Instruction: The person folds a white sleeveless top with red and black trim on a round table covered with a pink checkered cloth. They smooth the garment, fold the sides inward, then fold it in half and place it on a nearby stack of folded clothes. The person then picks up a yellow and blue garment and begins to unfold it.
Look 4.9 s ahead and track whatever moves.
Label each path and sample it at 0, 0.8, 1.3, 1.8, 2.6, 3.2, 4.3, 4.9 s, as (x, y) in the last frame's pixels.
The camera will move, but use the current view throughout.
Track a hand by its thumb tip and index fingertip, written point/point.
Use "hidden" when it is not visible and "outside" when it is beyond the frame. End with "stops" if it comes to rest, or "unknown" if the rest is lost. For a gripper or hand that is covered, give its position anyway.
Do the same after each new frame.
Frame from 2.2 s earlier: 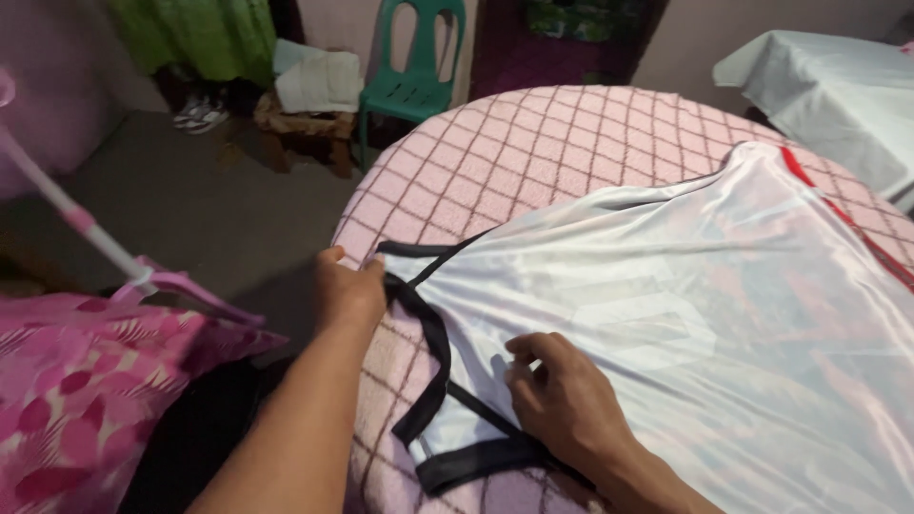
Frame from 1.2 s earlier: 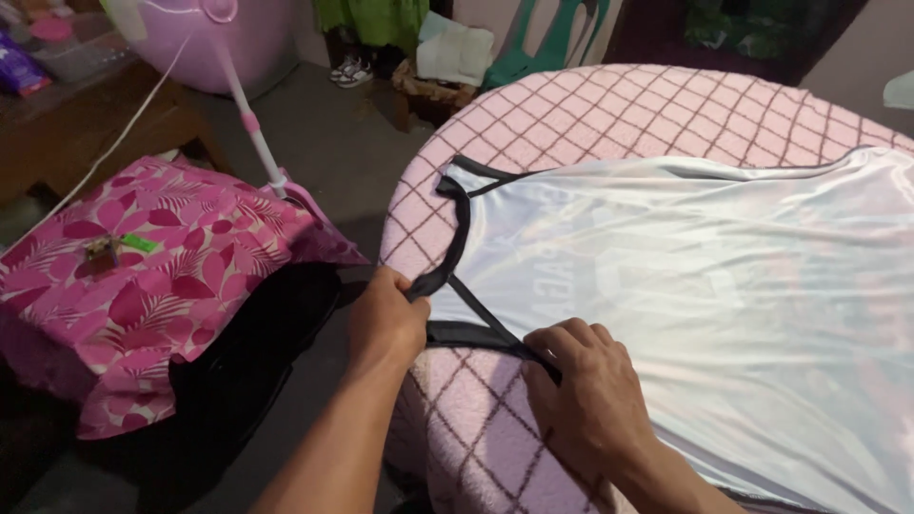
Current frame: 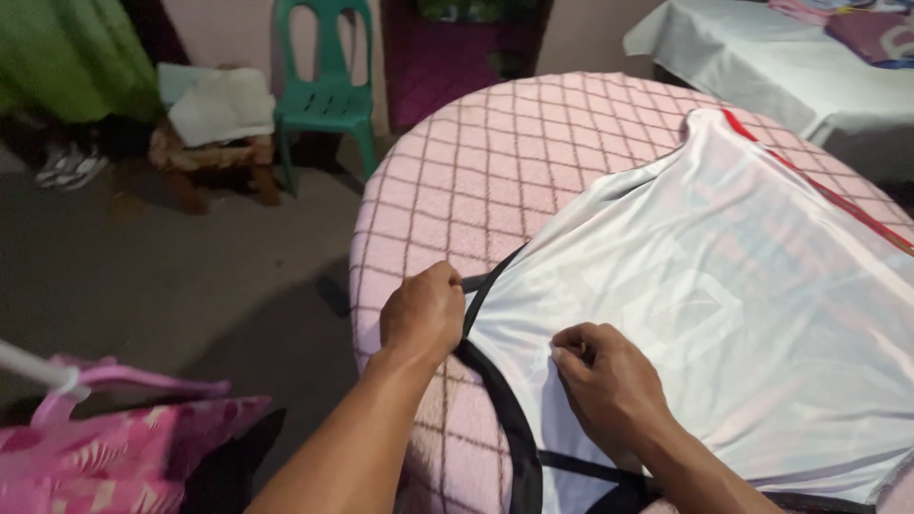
white sleeveless jersey with red and black trim: (700, 307) (713, 299) (697, 286) (733, 297) (732, 296) (713, 289) (688, 264) (685, 282)
left hand: (453, 287)/(454, 287) (530, 236)/(532, 244) (552, 224)/(571, 225) (614, 246)/(608, 230) (652, 207)/(633, 195) (568, 192)/(559, 184) (544, 266)/(532, 213) (480, 292)/(482, 270)
right hand: (558, 353)/(562, 347) (565, 266)/(581, 269) (573, 255)/(585, 267) (632, 290)/(605, 294) (605, 263)/(592, 275) (573, 276)/(582, 289) (518, 326)/(539, 323) (498, 414)/(526, 398)

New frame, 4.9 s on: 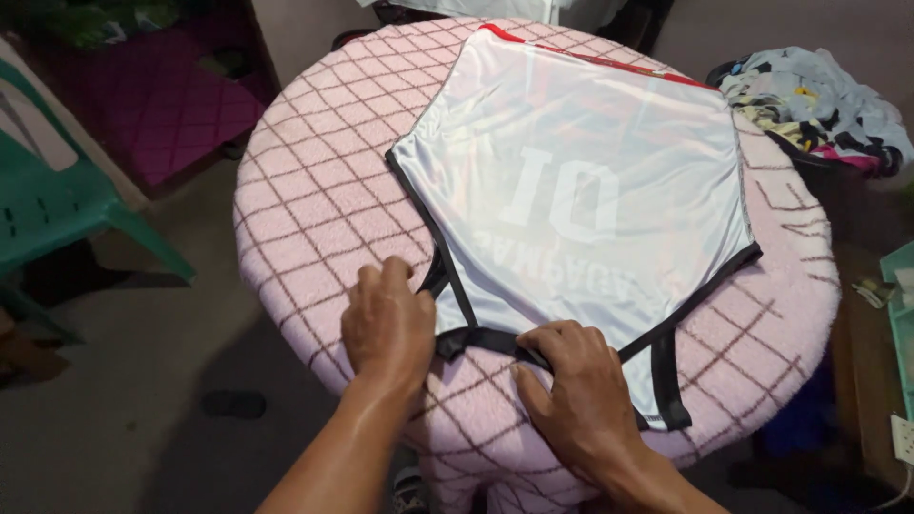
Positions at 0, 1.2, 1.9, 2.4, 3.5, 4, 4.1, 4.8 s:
white sleeveless jersey with red and black trim: (571, 178) (600, 187) (586, 177) (575, 165) (622, 179) stops
left hand: (421, 292)/(406, 274) (443, 312)/(426, 296) (596, 323)/(595, 305) (650, 326)/(655, 285) (708, 324)/(710, 289) (703, 326)/(700, 294) (703, 327)/(699, 303) (759, 293)/(742, 272)
right hand: (518, 370)/(526, 342) (581, 375)/(586, 347) (662, 338)/(669, 331) (673, 328)/(671, 325) (752, 241)/(760, 262) (763, 258)/(759, 267) (760, 259)/(758, 267) (753, 239)/(754, 255)

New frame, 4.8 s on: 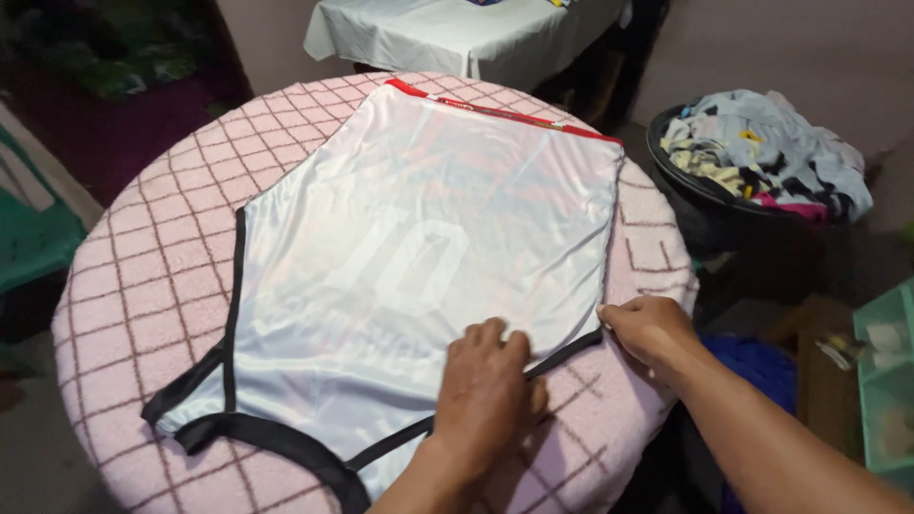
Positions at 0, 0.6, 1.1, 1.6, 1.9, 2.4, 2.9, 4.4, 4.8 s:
white sleeveless jersey with red and black trim: (428, 243) (448, 236) (428, 229) (454, 221) (486, 203) (488, 200) (476, 185) (465, 164) (458, 175)
left hand: (539, 383)/(522, 357) (591, 330)/(587, 320) (594, 275)/(585, 266) (581, 274)/(575, 264) (592, 269)/(586, 266) (589, 270)/(580, 266) (584, 204)/(580, 205) (522, 263)/(483, 245) (496, 318)/(481, 315)
right hand: (601, 310)/(610, 328) (603, 289)/(602, 289) (608, 252)/(603, 241) (608, 202)/(591, 187) (611, 195)/(602, 190) (617, 179)/(608, 174) (613, 157)/(604, 149) (511, 203)/(493, 205) (501, 231)/(462, 220)

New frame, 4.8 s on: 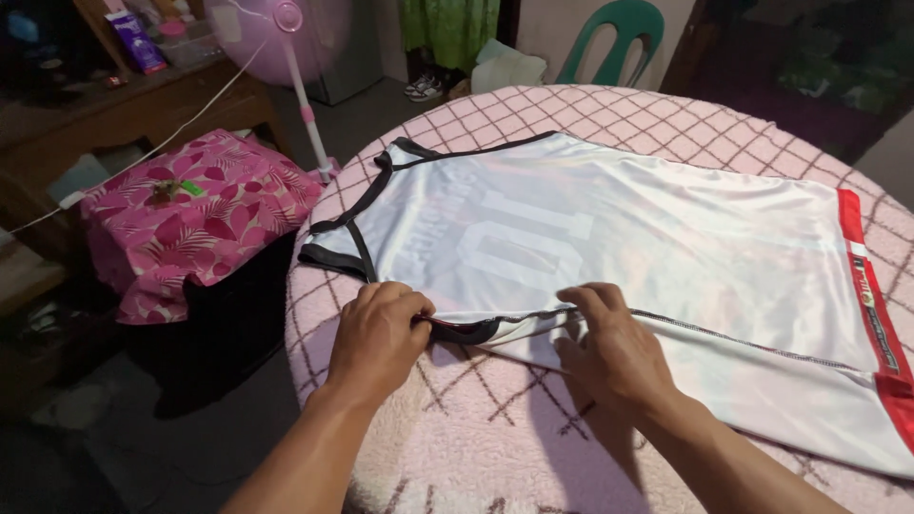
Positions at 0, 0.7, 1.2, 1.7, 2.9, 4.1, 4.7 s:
white sleeveless jersey with red and black trim: (600, 264) (588, 251) (566, 245) (550, 227) (538, 221) (597, 247) (612, 251)
left hand: (426, 327)/(427, 312) (451, 339)/(428, 277) (434, 325)/(424, 272) (392, 280)/(391, 244) (334, 222)/(311, 219) (535, 252)/(544, 225) (539, 249)/(526, 239)
right hand: (562, 346)/(563, 298) (519, 304)/(517, 281) (509, 263)/(510, 267) (503, 246)/(512, 259) (532, 244)/(539, 235) (716, 341)/(722, 341) (811, 343)/(819, 326)

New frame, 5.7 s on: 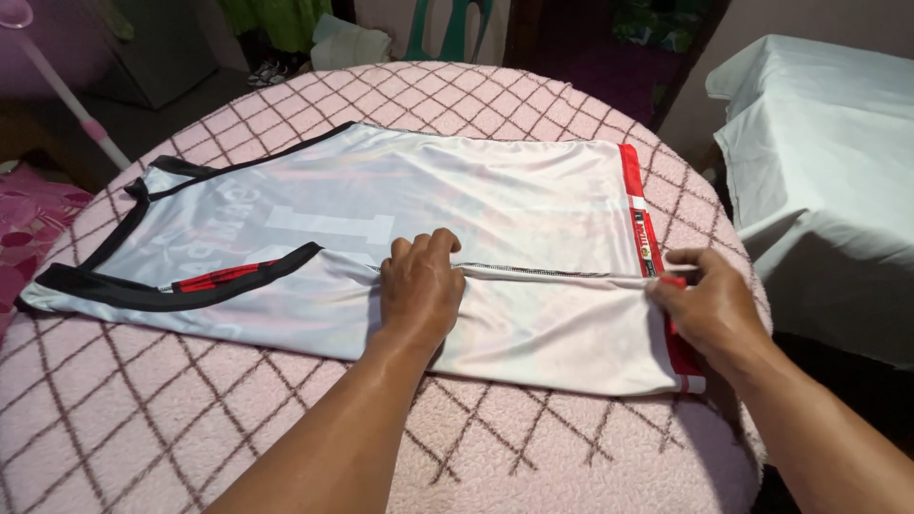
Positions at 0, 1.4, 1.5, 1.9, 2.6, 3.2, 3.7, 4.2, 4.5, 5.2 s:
white sleeveless jersey with red and black trim: (407, 250) (401, 256) (400, 256) (405, 255) (402, 259) (387, 255) (357, 250) (336, 254) (339, 256) (397, 263)
left hand: (450, 271)/(453, 251) (318, 254)/(307, 249) (310, 240)/(303, 236) (346, 266)/(320, 234) (421, 328)/(396, 275) (226, 289)/(204, 250) (63, 281)/(42, 266) (79, 280)/(67, 257) (255, 344)/(259, 299) (410, 312)/(382, 265)
right hand: (651, 285)/(670, 264) (489, 328)/(501, 283) (490, 328)/(501, 284) (497, 328)/(514, 281) (468, 339)/(489, 289) (463, 352)/(482, 295) (241, 368)/(261, 306) (234, 374)/(254, 308) (278, 373)/(305, 302) (533, 327)/(570, 290)

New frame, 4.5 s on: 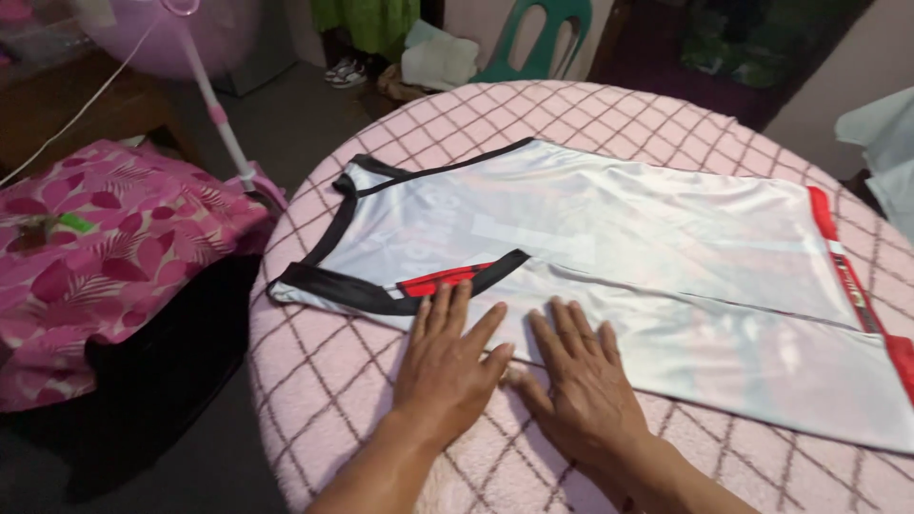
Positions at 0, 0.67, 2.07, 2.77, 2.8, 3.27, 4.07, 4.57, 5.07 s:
white sleeveless jersey with red and black trim: (593, 268) (615, 279) (652, 271) (683, 271) (683, 270) (640, 282) (683, 278) (702, 273) (697, 278)
left hand: (509, 345)/(500, 302) (644, 329)/(608, 280) (791, 340)/(740, 291) (831, 288)/(791, 254) (835, 285)/(795, 251) (877, 271)/(827, 233) (768, 218)/(703, 218) (767, 253)/(712, 224) (787, 301)/(731, 272)
right hand: (516, 376)/(538, 309) (755, 356)/(785, 323) (819, 324)/(811, 317) (800, 274)/(786, 277) (801, 267)/(785, 270) (791, 184)/(796, 175) (829, 265)/(824, 256) (854, 283)/(851, 275) (883, 320)/(880, 309)

